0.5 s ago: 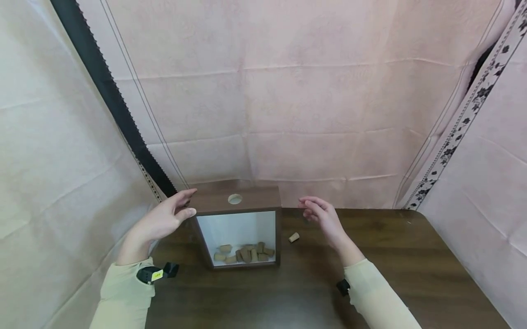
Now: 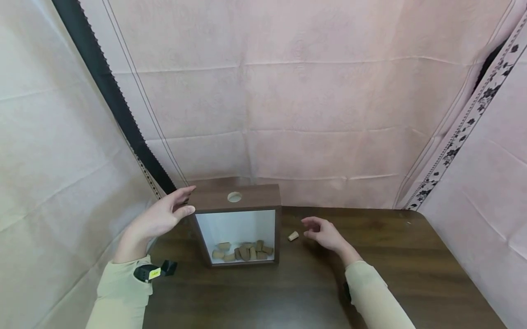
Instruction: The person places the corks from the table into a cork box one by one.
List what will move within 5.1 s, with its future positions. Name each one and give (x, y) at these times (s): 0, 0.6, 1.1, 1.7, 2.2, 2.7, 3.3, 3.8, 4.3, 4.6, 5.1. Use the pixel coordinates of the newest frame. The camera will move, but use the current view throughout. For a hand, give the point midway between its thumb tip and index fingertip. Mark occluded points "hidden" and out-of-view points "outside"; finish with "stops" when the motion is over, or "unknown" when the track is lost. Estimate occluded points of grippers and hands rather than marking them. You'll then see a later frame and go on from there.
light tan wine cork: (293, 236) (294, 235) (293, 236) (292, 237) (292, 236) (296, 234) (303, 215) (307, 198) (294, 191) (274, 184) (241, 185)
right hand: (302, 226) (293, 233) (293, 236) (294, 238) (294, 238) (297, 233) (306, 214) (309, 198) (297, 190) (278, 184) (244, 182)

